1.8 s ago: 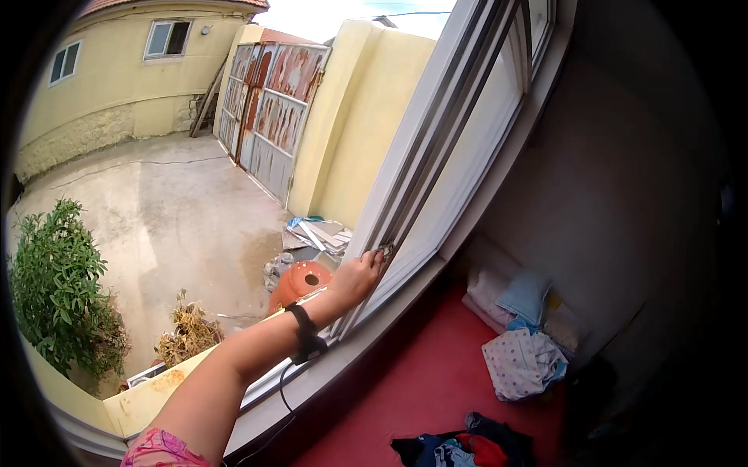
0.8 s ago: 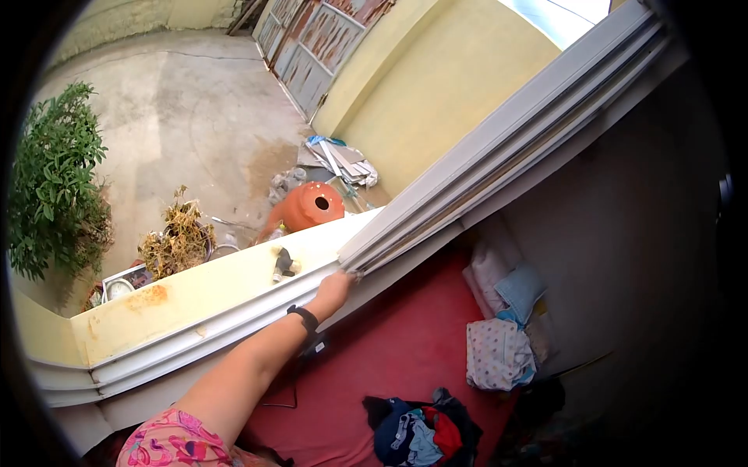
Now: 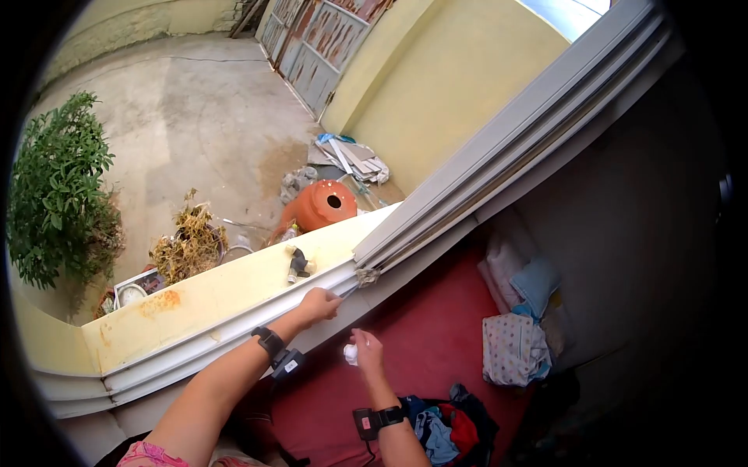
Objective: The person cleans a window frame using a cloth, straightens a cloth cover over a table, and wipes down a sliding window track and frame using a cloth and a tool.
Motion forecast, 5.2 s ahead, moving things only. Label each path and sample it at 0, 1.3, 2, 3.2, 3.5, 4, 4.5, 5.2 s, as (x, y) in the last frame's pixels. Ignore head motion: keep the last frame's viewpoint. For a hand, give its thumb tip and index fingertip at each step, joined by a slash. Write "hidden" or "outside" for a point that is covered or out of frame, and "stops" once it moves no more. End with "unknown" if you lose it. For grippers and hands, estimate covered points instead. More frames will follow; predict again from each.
small dirty gray rag: (366, 277) (456, 213) (382, 267) (365, 276) (365, 278) (391, 262) (366, 277) (465, 204)
thin metal tool: (347, 293) (454, 230) (369, 286) (363, 300) (366, 289) (381, 283) (369, 290) (467, 226)
crumpled white wipe: (351, 354) (438, 273) (344, 317) (350, 334) (353, 310) (354, 327) (358, 320) (449, 276)
left hand: (337, 303)/(340, 303) (309, 310)/(306, 278) stops
right hand: (357, 332)/(352, 331) (457, 231)/(442, 237) (364, 291)/(356, 295) (357, 312)/(350, 316) (360, 290)/(353, 291) (372, 296)/(367, 298) (365, 293)/(357, 298) (470, 228)/(457, 235)

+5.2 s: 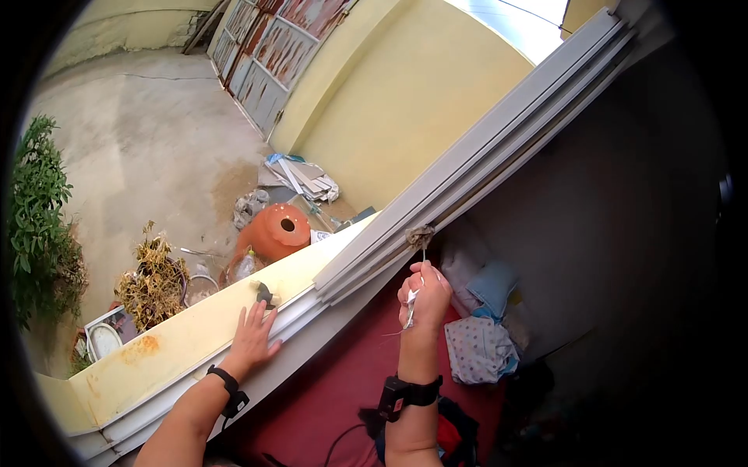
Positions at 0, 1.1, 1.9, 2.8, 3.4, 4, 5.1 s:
small dirty gray rag: (420, 236) (433, 229) (427, 232) (359, 283) (337, 298) (335, 296) (354, 286)
thin metal tool: (423, 258) (400, 260) (418, 254) (350, 304) (326, 325) (353, 299) (356, 298)
crumpled white wipe: (410, 305) (367, 300) (386, 302) (327, 348) (323, 362) (358, 328) (350, 333)
right hand: (426, 260)/(415, 268) (391, 272)/(377, 277) (411, 264)/(397, 270) (343, 310)/(337, 317) (325, 339)/(320, 346) (365, 295)/(355, 302) (356, 301)/(350, 308)

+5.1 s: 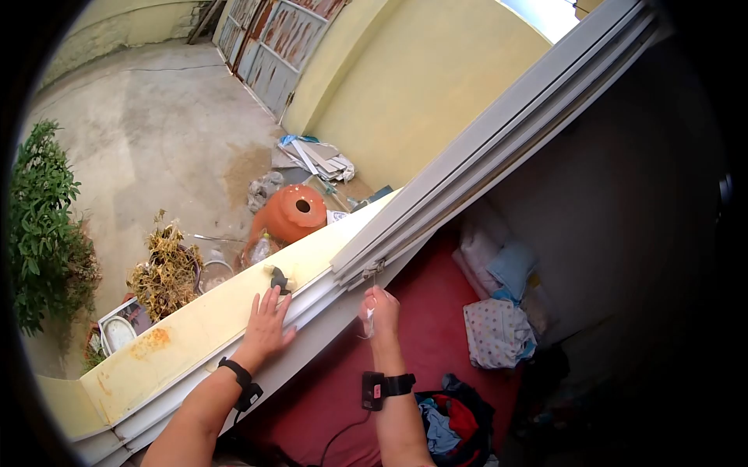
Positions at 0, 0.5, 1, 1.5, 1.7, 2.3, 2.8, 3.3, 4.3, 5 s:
small dirty gray rag: (373, 269) (472, 197) (552, 129) (518, 156) (515, 159) (512, 158) (514, 160) (510, 160) (436, 224) (347, 288)
thin metal tool: (375, 281) (481, 220) (555, 154) (477, 194) (486, 201) (499, 187) (423, 259) (520, 171) (426, 242) (355, 299)
crumpled white wipe: (369, 319) (477, 268) (542, 213) (438, 252) (452, 271) (464, 252) (392, 330) (489, 235) (396, 295) (357, 335)
right hand: (375, 285)/(369, 293) (485, 217)/(477, 224) (555, 161)/(542, 168) (468, 205)/(452, 217) (476, 219)/(461, 233) (487, 200)/(473, 215) (416, 275)/(406, 285) (512, 182)/(495, 194) (418, 248)/(411, 257) (348, 314)/(348, 321)

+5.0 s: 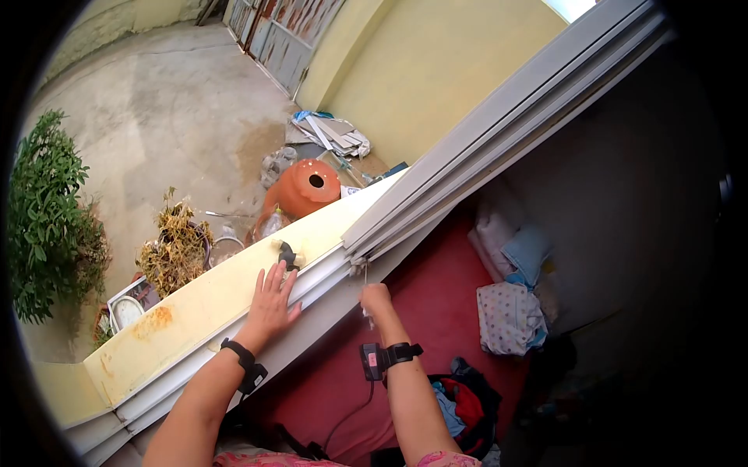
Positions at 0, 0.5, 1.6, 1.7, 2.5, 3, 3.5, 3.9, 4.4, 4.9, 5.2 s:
small dirty gray rag: (358, 265) (359, 267) (339, 246) (346, 247) (325, 265) (345, 246) (331, 261) (343, 247) (333, 257) (202, 344) (149, 382)
thin metal tool: (366, 277) (375, 350) (394, 402) (395, 406) (402, 409) (407, 408) (406, 410) (407, 411) (409, 408) (383, 391) (367, 380)
crumpled white wipe: (367, 314) hidden hidden hidden hidden hidden hidden hidden hidden (381, 425) (375, 420)
left hand: (299, 305)/(293, 272) (340, 290)/(347, 269) (328, 248)/(327, 240) (336, 244)/(337, 241) (319, 270)/(321, 271) (340, 254)/(338, 253) (326, 268)/(323, 267) (337, 253)/(339, 250) (323, 265)/(326, 262) (202, 358)/(207, 356) (151, 391)/(153, 390)
right hand: (358, 292)/(358, 300) (377, 370)/(375, 374) (394, 416)/(390, 420) (395, 420)/(391, 422) (399, 427)/(395, 427) (404, 424)/(399, 426) (403, 427)/(398, 433) (404, 426)/(400, 430) (405, 424)/(401, 430) (384, 404)/(380, 409) (373, 397)/(371, 402)

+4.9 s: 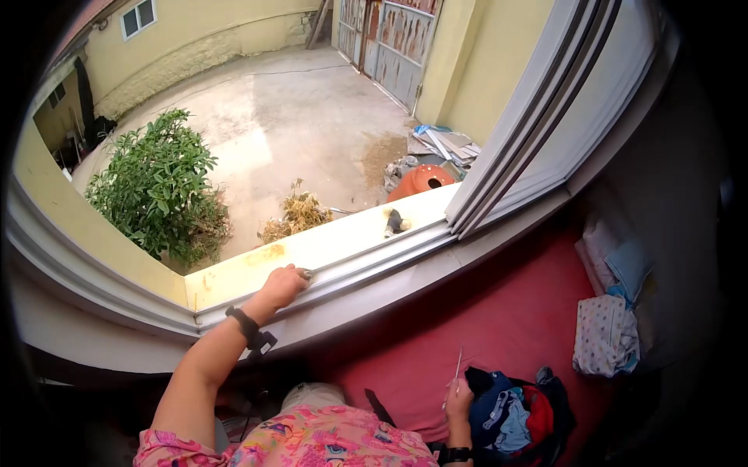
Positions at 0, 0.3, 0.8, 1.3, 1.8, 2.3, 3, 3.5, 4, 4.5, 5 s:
small dirty gray rag: (304, 274) (242, 299) (319, 269) (394, 238) (443, 225) (422, 236) (428, 236) (431, 245) (449, 233) (436, 244) (436, 245)
thin metal tool: (458, 367) (446, 350) (454, 364) (467, 385) (468, 416) (475, 410) (440, 289) (425, 254) hidden hidden hidden
crumpled white wipe: (445, 403) (441, 395) (445, 402) (446, 424) hidden hidden (432, 350) hidden hidden hidden hidden
left hand: (300, 289)/(304, 290) (240, 309)/(243, 309) (226, 306)/(226, 307) (393, 251)/(394, 253) (441, 233)/(442, 235) (415, 243)/(418, 244) (369, 263)/(377, 249) (350, 276)/(356, 249) stops
right hand: (455, 380)/(450, 386) (446, 369)/(443, 376) (452, 378)/(447, 385) (459, 402)/(453, 407) (451, 433)/(445, 438) (462, 424)/(451, 434) (438, 306)/(438, 303) (422, 255)/(423, 256) (437, 241)/(439, 245) (428, 255)/(430, 258) (428, 254)/(428, 258)

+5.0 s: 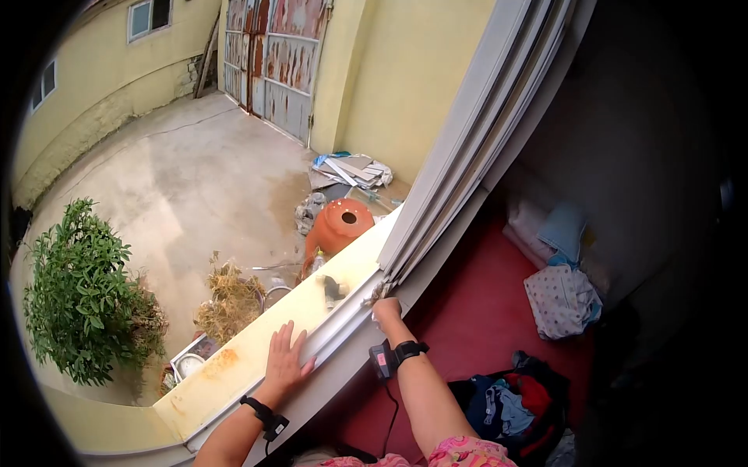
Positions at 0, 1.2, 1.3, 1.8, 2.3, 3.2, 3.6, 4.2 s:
small dirty gray rag: (378, 293) (371, 300) (366, 306) (372, 300) (368, 304) (375, 297) (361, 310) (378, 293)
right hand: (373, 304)/(373, 307) (372, 311)/(370, 312) (369, 317)/(368, 319) (371, 311)/(374, 312) (368, 315)/(371, 317) (376, 306)/(378, 308) (363, 322)/(366, 322) (378, 308)/(381, 309)

